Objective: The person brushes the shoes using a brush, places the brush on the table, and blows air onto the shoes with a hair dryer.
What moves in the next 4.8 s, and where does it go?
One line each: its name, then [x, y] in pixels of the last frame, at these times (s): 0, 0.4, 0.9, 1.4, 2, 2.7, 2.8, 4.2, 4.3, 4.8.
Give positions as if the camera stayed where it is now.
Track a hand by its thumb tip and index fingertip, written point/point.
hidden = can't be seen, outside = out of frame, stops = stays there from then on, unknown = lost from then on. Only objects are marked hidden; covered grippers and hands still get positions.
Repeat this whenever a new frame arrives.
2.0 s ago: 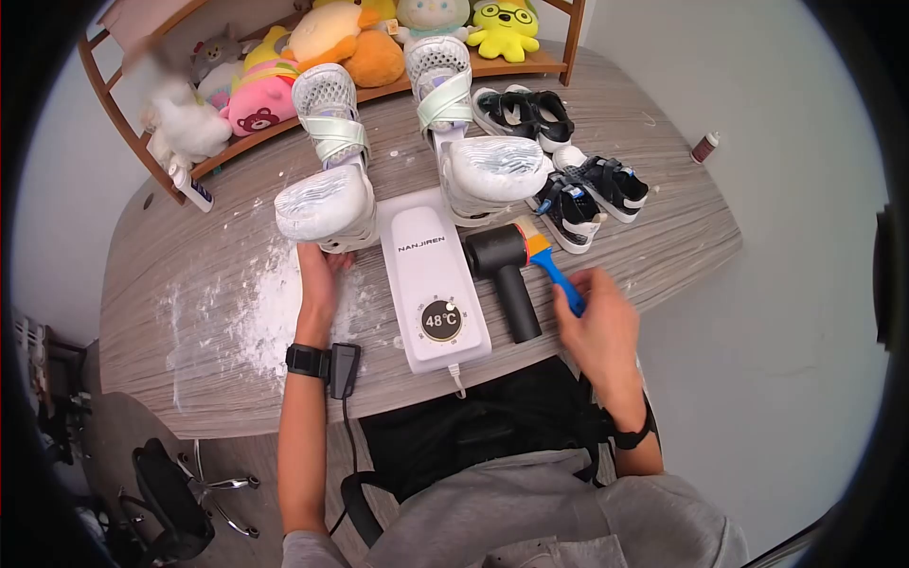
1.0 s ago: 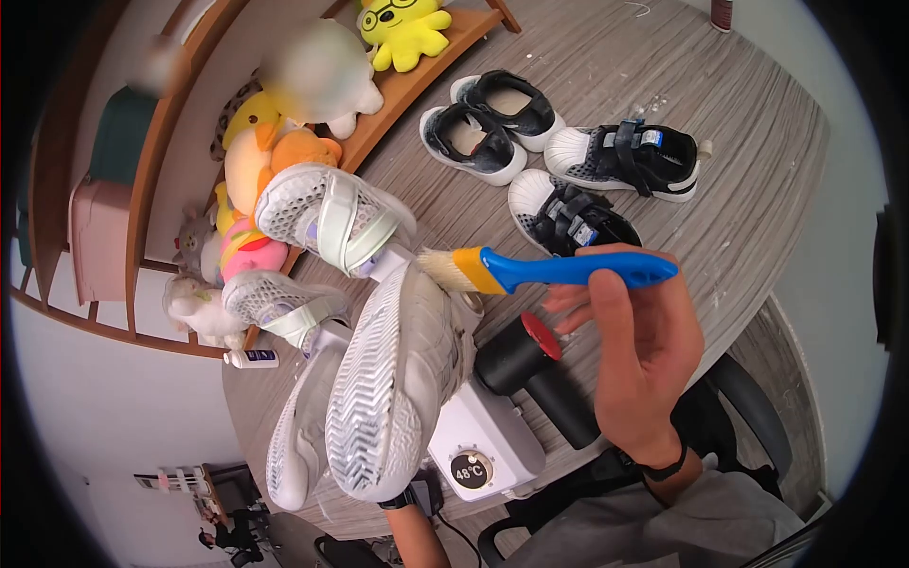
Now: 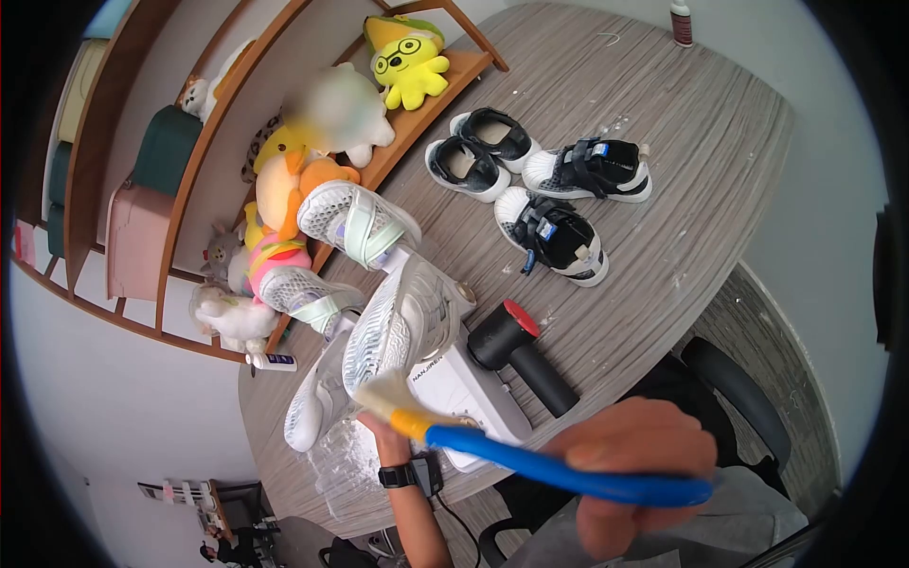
blue-handled brush: [476, 444] [529, 264] [516, 291] [516, 431] [513, 329] [505, 351] [497, 366] [421, 512] [406, 485] [399, 480]
left hand: [356, 395]/[368, 375] [341, 383]/[361, 374] [340, 381]/[359, 373] [345, 383]/[363, 385] [342, 382]/[357, 369] [345, 378]/[361, 374] stops
right hand: [590, 486]/[603, 433] [605, 290]/[602, 272] [573, 299]/[571, 279] [584, 458]/[608, 404] [564, 351]/[576, 319] [521, 362]/[543, 342] [513, 385]/[535, 363] outside/[455, 564] [448, 519]/[424, 509] [446, 558]/[451, 552]

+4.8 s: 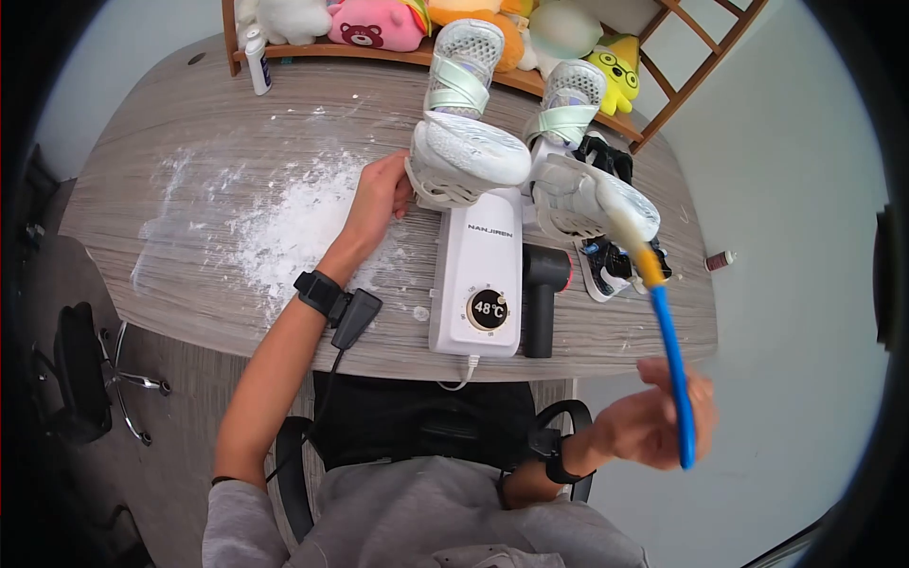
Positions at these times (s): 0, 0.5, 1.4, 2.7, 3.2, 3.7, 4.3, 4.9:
blue-handled brush: [662, 310] [554, 263] [580, 272] [579, 235] [551, 210] [595, 302] [575, 234] [578, 242]
right hand: [661, 396]/[686, 382] [548, 304]/[581, 297] [551, 329]/[582, 328] [563, 287]/[603, 276] [554, 253]/[565, 241] [611, 370]/[631, 341] [588, 297]/[590, 273] [592, 291]/[594, 272]

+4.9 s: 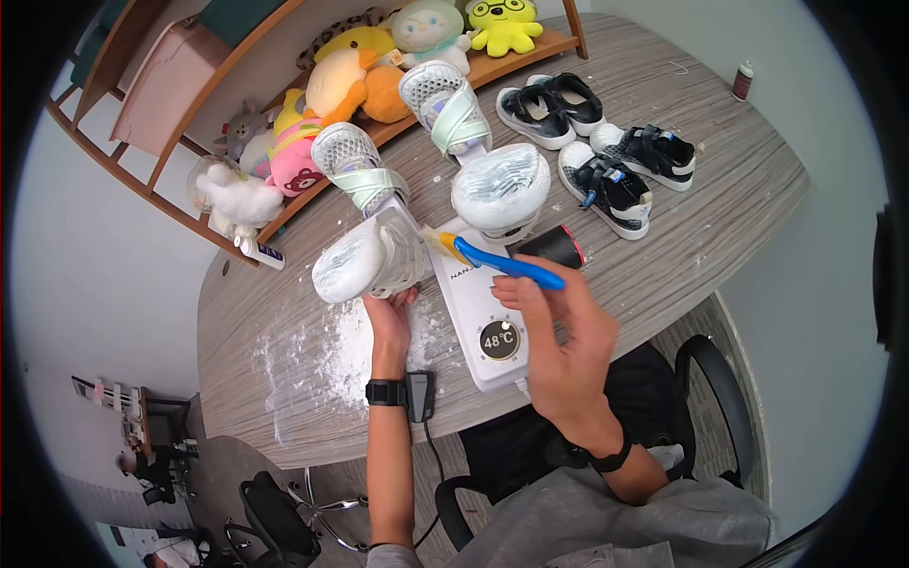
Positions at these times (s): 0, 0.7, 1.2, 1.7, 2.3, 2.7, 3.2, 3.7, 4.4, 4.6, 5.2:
blue-handled brush: [481, 257] [464, 330] [419, 352] [416, 339] [391, 387] [363, 355] [331, 350] [296, 394] [272, 375] [288, 315] [389, 363]
left hand: [367, 267]/[399, 259] [372, 264]/[393, 270] [380, 266]/[398, 259] [373, 261]/[388, 280] [373, 261]/[389, 272] [374, 264]/[396, 272] [373, 262]/[391, 269] [371, 267]/[391, 273] [371, 276]/[392, 275] [357, 294]/[343, 270] [379, 263]/[399, 275]
right hand: [530, 289]/[528, 265] [506, 358]/[493, 323] [477, 424]/[451, 412] [471, 378]/[432, 357] [452, 431]/[413, 424] [418, 417]/[408, 419] [369, 379]/[346, 368] [340, 438]/[309, 427] [303, 399]/[266, 380] [299, 324]/[284, 314] [446, 469]/[472, 444]

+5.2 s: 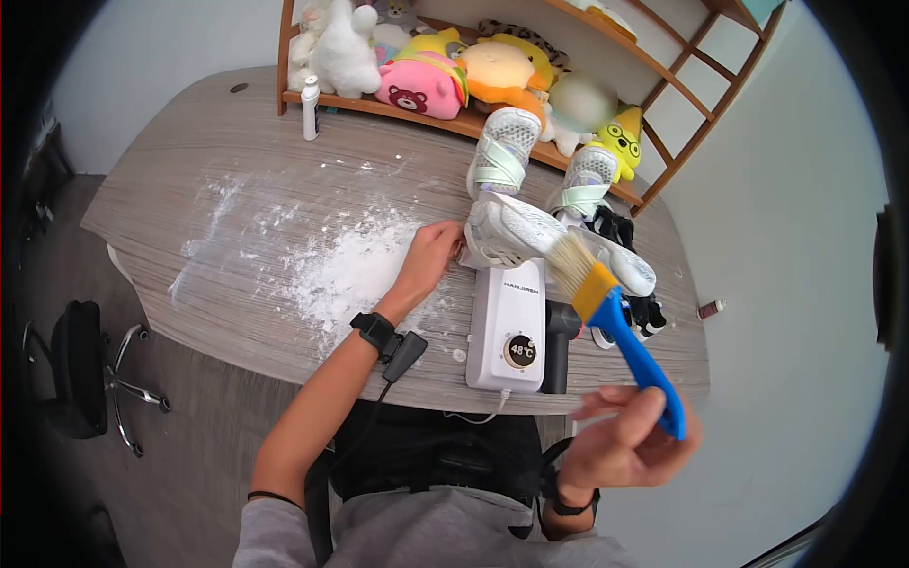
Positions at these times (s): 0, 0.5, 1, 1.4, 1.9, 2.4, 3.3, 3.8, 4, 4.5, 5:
blue-handled brush: [615, 324] [725, 176] [633, 180] [652, 160] [650, 193] [680, 163] [691, 197] [637, 210] [668, 194] [649, 172] [642, 156]
left hand: [458, 228]/[463, 249] [452, 225]/[461, 243] [392, 251]/[407, 244] [380, 251]/[399, 239] [401, 254]/[400, 237] [407, 255]/[404, 236] [420, 282]/[425, 264] [421, 295]/[430, 280] [433, 290]/[441, 275] [447, 241]/[453, 228] [454, 225]/[467, 240]
right hand: [655, 394]/[669, 382] [782, 244]/[774, 209] [659, 167]/[652, 159] [663, 158]/[669, 149] [670, 184]/[667, 168] [707, 171]/[709, 159] [726, 190]/[707, 183] [653, 195]/[643, 204] [693, 183]/[679, 189] [677, 170]/[670, 169] [659, 153]/[663, 149]

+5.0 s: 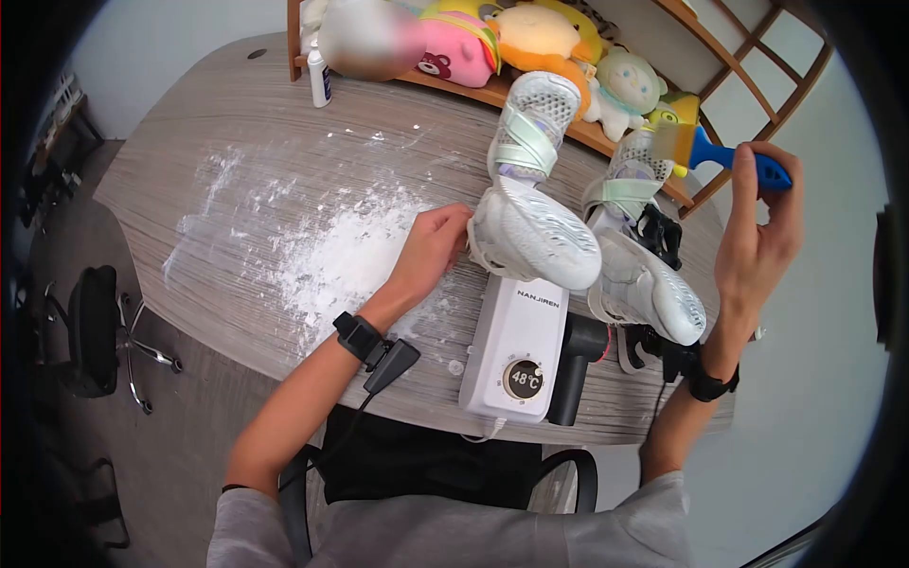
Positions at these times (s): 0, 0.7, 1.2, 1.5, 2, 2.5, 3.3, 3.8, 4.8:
blue-handled brush: [713, 153] [600, 139] [629, 61] [611, 91] [582, 101] [586, 99] [517, 113] [470, 44] [464, 142]
right hand: [738, 153]/[741, 149] [593, 117]/[613, 108] [656, 43]/[654, 35] [673, 66]/[655, 60] [616, 79]/[605, 84] [613, 80]/[610, 77] [522, 91]/[548, 86] [452, 8]/[488, 0] [444, 109]/[467, 102]

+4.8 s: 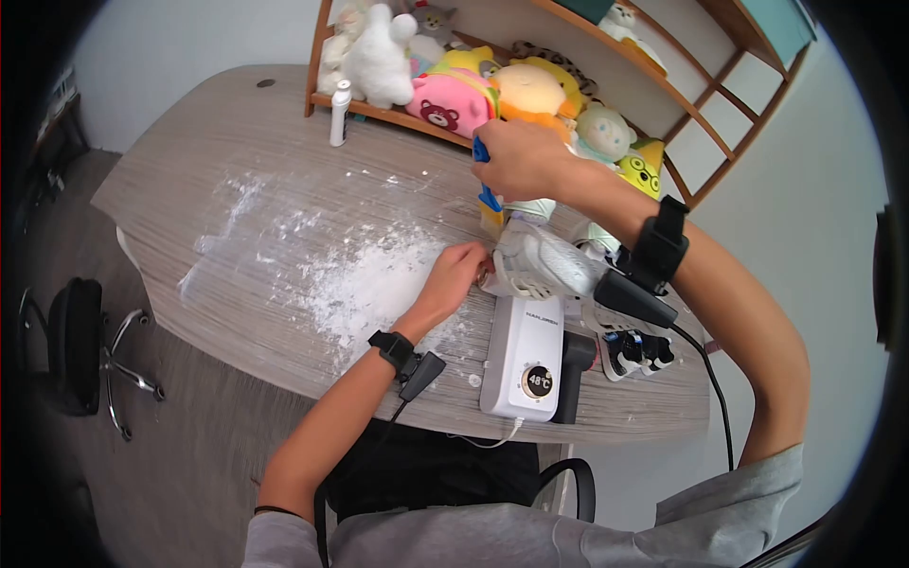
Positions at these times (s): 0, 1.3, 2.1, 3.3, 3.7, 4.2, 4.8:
blue-handled brush: [487, 192] [589, 233] [756, 202] [601, 386] [610, 387] stops
right hand: [479, 165]/[493, 160] [621, 247]/[607, 237] [771, 254]/[777, 227] [593, 426]/[599, 410] [575, 481]/[577, 476] [467, 494]/[466, 476] [452, 495]/[451, 473]

